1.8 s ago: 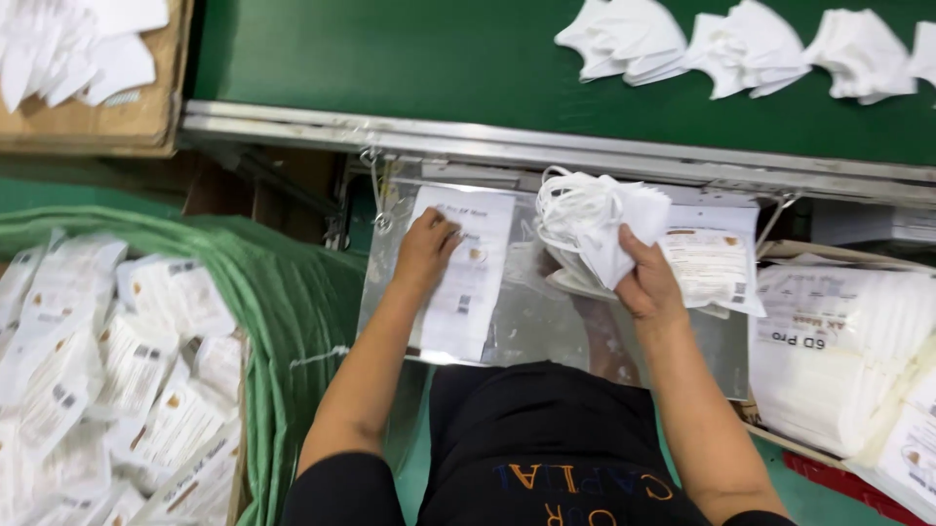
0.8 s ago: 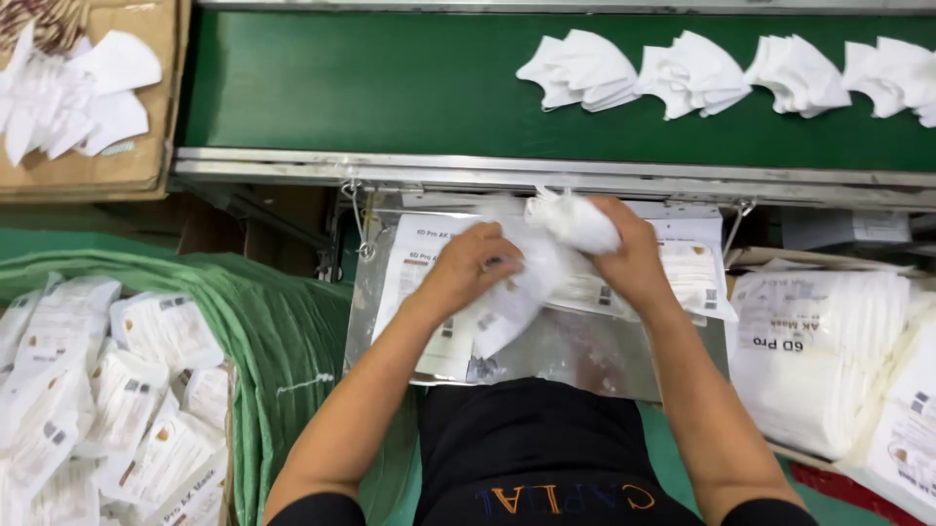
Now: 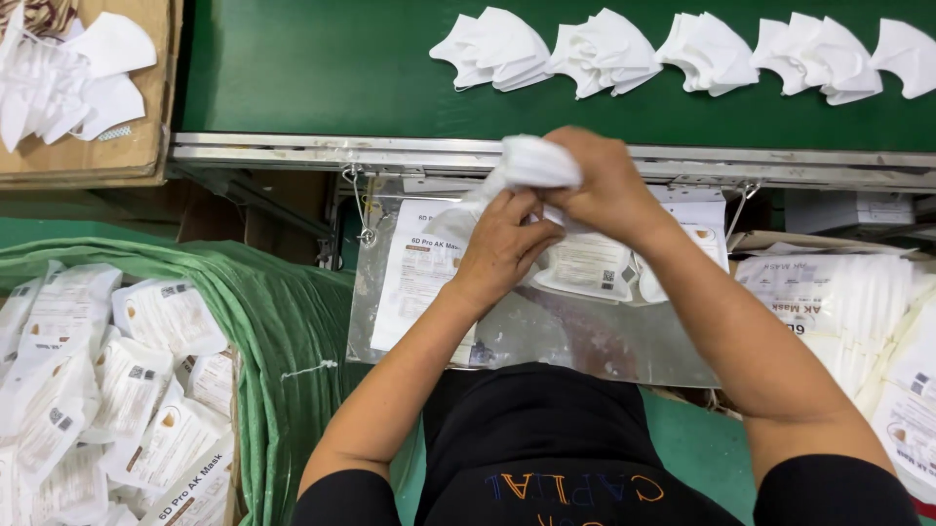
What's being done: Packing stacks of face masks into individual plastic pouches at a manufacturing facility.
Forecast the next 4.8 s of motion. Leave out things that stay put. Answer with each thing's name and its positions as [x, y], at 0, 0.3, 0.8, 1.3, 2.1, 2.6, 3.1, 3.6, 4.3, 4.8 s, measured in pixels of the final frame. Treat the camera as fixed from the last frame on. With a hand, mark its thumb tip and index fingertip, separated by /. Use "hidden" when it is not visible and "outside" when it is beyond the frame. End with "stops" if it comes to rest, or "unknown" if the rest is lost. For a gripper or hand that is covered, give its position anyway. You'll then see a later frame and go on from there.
stack of white face masks: [538, 165] [551, 180] [562, 193] [543, 211] hidden hidden hidden hidden hidden hidden
printed plastic mask pouch: [480, 222] [481, 241] [509, 259] [528, 276] [554, 287] [538, 279] [549, 272] [589, 186] [544, 266] [544, 266]
stack of white face masks: [491, 50] [491, 50] [491, 50] [491, 50] [491, 50] [491, 50] [491, 50] [491, 50] [491, 50] outside
left hand: [555, 247]/[558, 237] [559, 252]/[563, 242] [549, 264]/[560, 253] [529, 254]/[504, 205] [566, 268]/[553, 239] [546, 241]/[540, 237] [546, 225]/[544, 221] [553, 138]/[547, 139] [352, 28]/[292, 32] [392, 45]/[377, 54]
right hand: [537, 197]/[535, 149] [554, 205]/[554, 156] [581, 224]/[563, 179] [582, 248]/[568, 229] [583, 293]/[561, 266] [546, 256]/[544, 247] [556, 256]/[556, 243] [699, 168]/[703, 166] [581, 57]/[587, 38] [478, 22]/outside

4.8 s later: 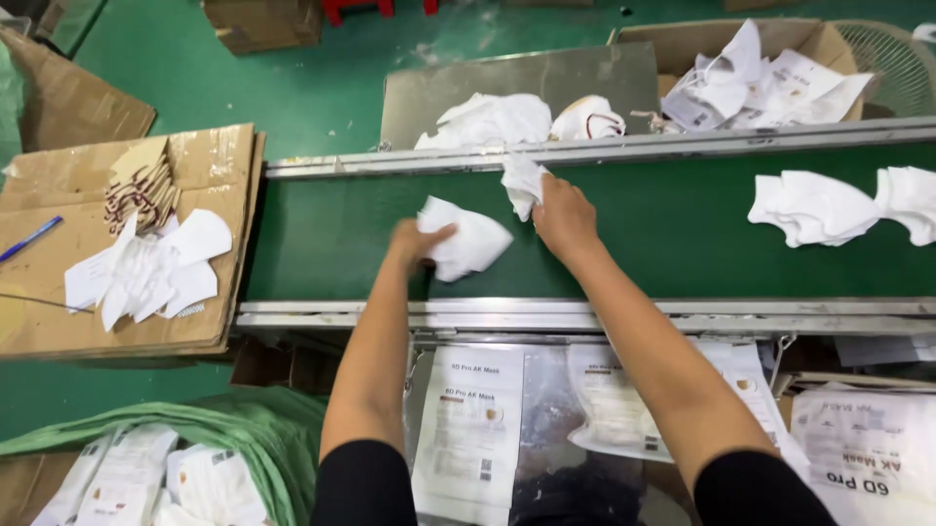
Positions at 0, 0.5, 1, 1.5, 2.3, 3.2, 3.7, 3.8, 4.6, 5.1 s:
stack of white face masks: [465, 238] [590, 286] [582, 307] [596, 310] [546, 322] [553, 340] [546, 315] [541, 318] [537, 300] [595, 340]
left hand: [454, 230]/[440, 233] [591, 305]/[580, 234] [559, 323]/[556, 262] [579, 311]/[552, 250] [561, 336]/[539, 253] [554, 360]/[538, 265] [483, 289]/[467, 246] [503, 322]/[467, 245] [548, 327]/[537, 269] [481, 327]/[465, 322]
right hand: [531, 214]/[540, 182] [581, 300]/[615, 218] [555, 320]/[566, 261] [607, 260]/[611, 244] [558, 329]/[570, 255] [592, 304]/[585, 300] [567, 325]/[577, 282] [563, 316]/[579, 275] [532, 308]/[548, 273] [613, 344]/[615, 309]

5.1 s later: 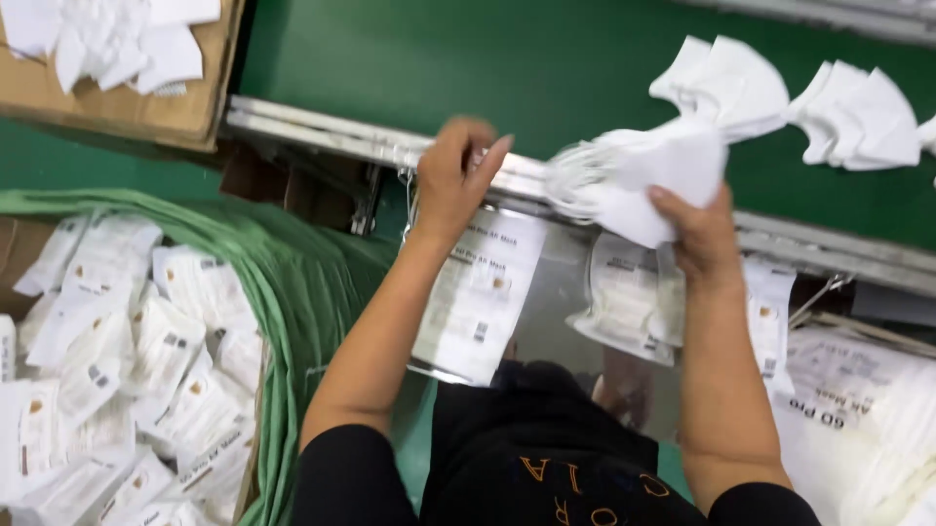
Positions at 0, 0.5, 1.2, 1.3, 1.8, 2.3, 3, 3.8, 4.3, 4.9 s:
stack of white face masks: [643, 178] [643, 263] [586, 262] [599, 253] [705, 336] [621, 219] [621, 276] hidden hidden hidden
printed plastic mask pouch: [477, 304] [477, 332] [552, 362] [564, 344] [566, 314] [572, 313] [585, 353] [590, 355] [587, 350] [618, 307]
left hand: [506, 148]/[488, 140] [474, 264]/[475, 259] [551, 305]/[542, 293] [548, 303]/[550, 292] [588, 294]/[593, 285] [615, 305]/[617, 295] [598, 318]/[587, 274] [597, 303]/[593, 289] [576, 288]/[570, 283] [582, 275]/[562, 247]
right hand: [651, 194]/[663, 157] [653, 277]/[681, 221] [576, 297]/[594, 233] [588, 286]/[601, 234] [698, 340]/[654, 294] [613, 255]/[629, 210] [646, 323]/[628, 294] [609, 320]/[595, 305] [572, 306]/[576, 287] [746, 157]/[806, 111]

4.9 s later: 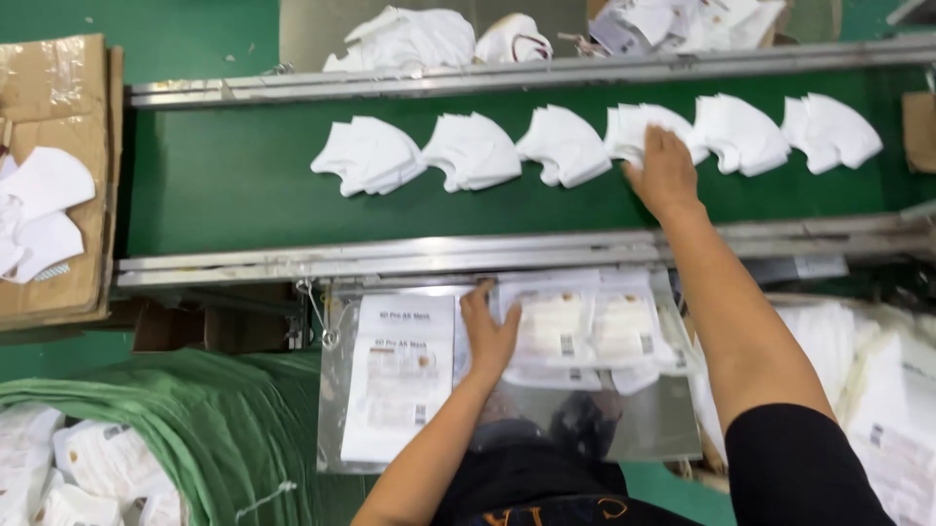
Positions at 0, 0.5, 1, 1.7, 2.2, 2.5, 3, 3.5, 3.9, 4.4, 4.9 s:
stack of white face masks: [367, 155] [393, 138] [432, 144] [464, 161] [439, 149] [482, 131] [487, 155] [480, 152] [513, 207] [518, 320] [533, 310]
printed plastic mask pouch: [401, 392] [401, 392] [401, 392] [401, 392] [401, 392] [401, 392] [401, 392] [401, 392] [401, 392] [467, 348] [506, 378]
left hand: [516, 307]/[491, 285] [398, 140]/[338, 133] [446, 132]/[452, 136] [489, 213]/[475, 122] [475, 187]/[457, 119] [451, 165]/[412, 103] [437, 150]/[395, 85] [504, 189]/[503, 126] [402, 259]/[391, 265] [461, 355]/[457, 342] [500, 366]/[491, 348]
right hand: [626, 167]/[659, 119] [563, 112]/[573, 102] [466, 205]/[472, 137] [497, 202]/[496, 117] [452, 183]/[464, 128] [534, 85]/[519, 77] [499, 127]/[512, 103] [487, 187]/[516, 132] [548, 200]/[548, 175] [512, 295]/[515, 256] [515, 310]/[514, 274]

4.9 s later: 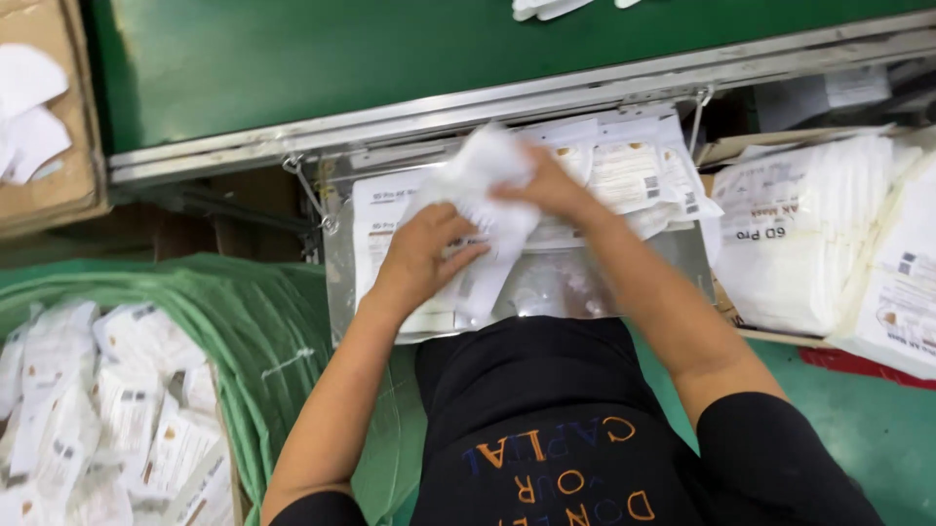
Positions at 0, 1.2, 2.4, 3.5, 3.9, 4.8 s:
stack of white face masks: [487, 165] [491, 140] hidden hidden hidden hidden
printed plastic mask pouch: [483, 256] [448, 219] [509, 246] [548, 181] [533, 207] hidden
pile of filled mask pouches: [632, 172] [632, 172] [632, 172] [646, 182] [607, 182] hidden
left hand: [478, 248]/[467, 230] [515, 222]/[519, 214] [509, 228]/[502, 204] [530, 173]/[512, 183] [531, 221]/[513, 192] unknown
right hand: [493, 196]/[490, 162] [502, 167]/[487, 123] [536, 226]/[519, 206] [712, 174]/[729, 162] [638, 211]/[641, 175] [509, 181]/[506, 156]

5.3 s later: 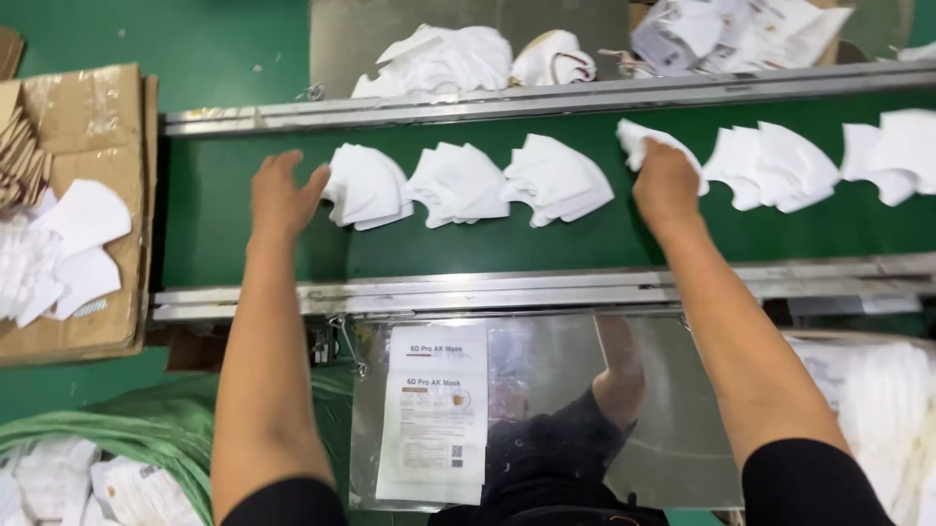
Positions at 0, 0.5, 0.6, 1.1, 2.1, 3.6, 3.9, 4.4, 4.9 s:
stack of white face masks: [367, 186] [381, 178] [380, 170] [495, 185] [645, 344] [621, 367] [610, 400] [670, 399] [631, 380]
printed plastic mask pouch: [434, 431] [434, 431] [434, 431] [434, 431] [434, 431] [486, 415] [555, 441] [547, 407] [549, 424]
left hand: [326, 170]/[298, 154] [380, 184]/[352, 174] [380, 180]/[357, 171] [487, 202]/[475, 159] [497, 319]/[492, 300] [484, 383]/[485, 379] [568, 426]/[570, 395] [569, 415]/[567, 403] [624, 436]/[626, 425]
right hand: [641, 158]/[635, 135] [474, 169]/[485, 135] [450, 181]/[456, 137] [512, 207]/[542, 106] [570, 339]/[579, 323] [629, 362]/[636, 332] [582, 415]/[575, 356] [643, 398]/[653, 355] [631, 372]/[625, 327]

